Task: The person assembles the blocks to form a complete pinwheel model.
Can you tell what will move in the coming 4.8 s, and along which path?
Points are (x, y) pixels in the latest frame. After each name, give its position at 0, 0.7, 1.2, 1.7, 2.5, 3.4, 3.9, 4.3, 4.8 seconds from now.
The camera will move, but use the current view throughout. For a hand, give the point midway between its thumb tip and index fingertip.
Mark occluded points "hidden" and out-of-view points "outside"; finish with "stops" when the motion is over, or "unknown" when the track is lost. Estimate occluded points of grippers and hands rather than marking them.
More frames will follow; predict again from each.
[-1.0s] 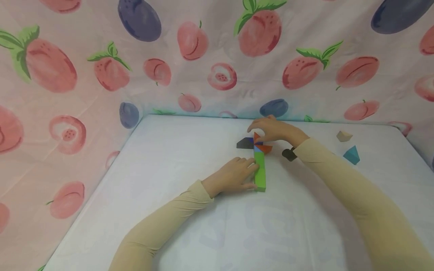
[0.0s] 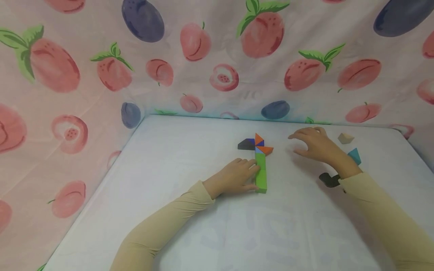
beige wooden block: (346, 139) (346, 139) (346, 139) (346, 139) (345, 139) (342, 139) (320, 133) (296, 129) (267, 128)
right hand: (293, 145) (331, 145) (346, 152) (343, 152) (343, 137) (340, 139) (322, 137) (298, 133) (270, 129)

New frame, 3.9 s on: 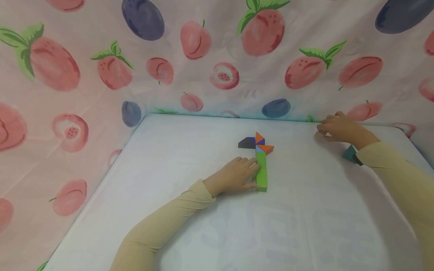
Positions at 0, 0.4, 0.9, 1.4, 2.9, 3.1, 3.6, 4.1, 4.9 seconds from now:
beige wooden block: (321, 132) (296, 127) (267, 126) (244, 137) (243, 154) (243, 154) (247, 153) stops
right hand: (323, 136) (299, 132) (270, 127) (248, 137) (246, 154) (246, 154) stops

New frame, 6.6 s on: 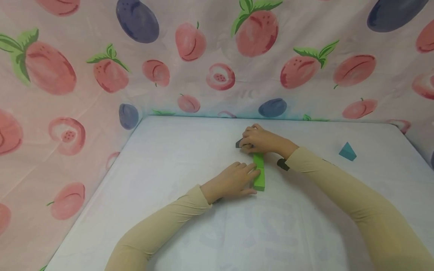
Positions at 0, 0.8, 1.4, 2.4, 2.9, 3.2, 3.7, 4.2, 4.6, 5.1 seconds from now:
teal block: (347, 152) (347, 152) (347, 152) (347, 152) (347, 151) (347, 151) (340, 150) (319, 143) (294, 137) (271, 133)
right hand: (245, 150) (246, 151) (266, 141) (336, 147) (344, 150) (344, 151) (339, 150) (318, 144) (295, 139) (273, 134)

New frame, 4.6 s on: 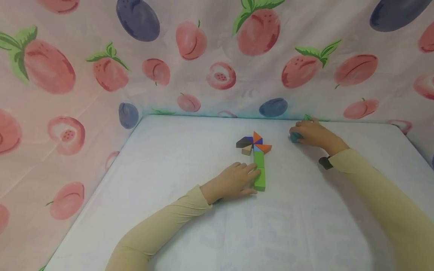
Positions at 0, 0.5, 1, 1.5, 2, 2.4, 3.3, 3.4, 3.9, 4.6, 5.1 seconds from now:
teal block: (295, 137) (272, 133) (259, 129) (244, 130) (228, 139) (227, 148) (229, 147) (229, 147) (229, 147) (229, 147) hidden
left hand: (259, 182) (259, 182) (259, 182) (259, 182) (259, 182) (259, 182) (260, 182) (260, 182) (260, 182) (260, 180) (246, 157)
right hand: (296, 139) (274, 134) (259, 129) (246, 131) (229, 138) (227, 146) (253, 142) (256, 144) (267, 160) stops

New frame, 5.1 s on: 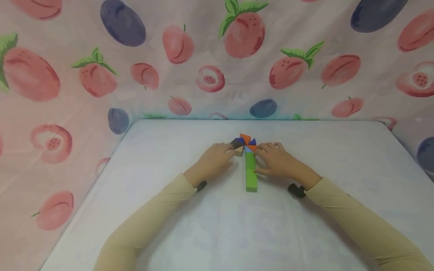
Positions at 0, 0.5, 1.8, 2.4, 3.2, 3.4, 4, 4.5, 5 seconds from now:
teal block: hidden hidden (221, 149) (222, 152) (233, 162) (233, 163) (233, 164) (237, 163) (239, 162)
left hand: (237, 158) (238, 148) (223, 148) (219, 153) (231, 163) (231, 161) (233, 159) (240, 158) (241, 157)

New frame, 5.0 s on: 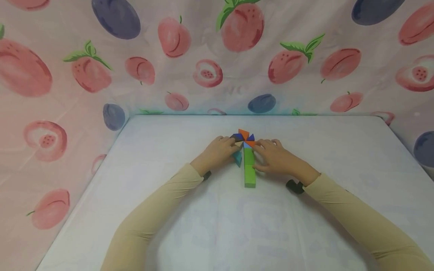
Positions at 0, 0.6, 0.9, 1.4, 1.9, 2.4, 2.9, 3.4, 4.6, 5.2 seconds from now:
left hand: (239, 153) (238, 143) (240, 145) (240, 146) (234, 147) (232, 151) (239, 154) (240, 151) (231, 139) (236, 146)

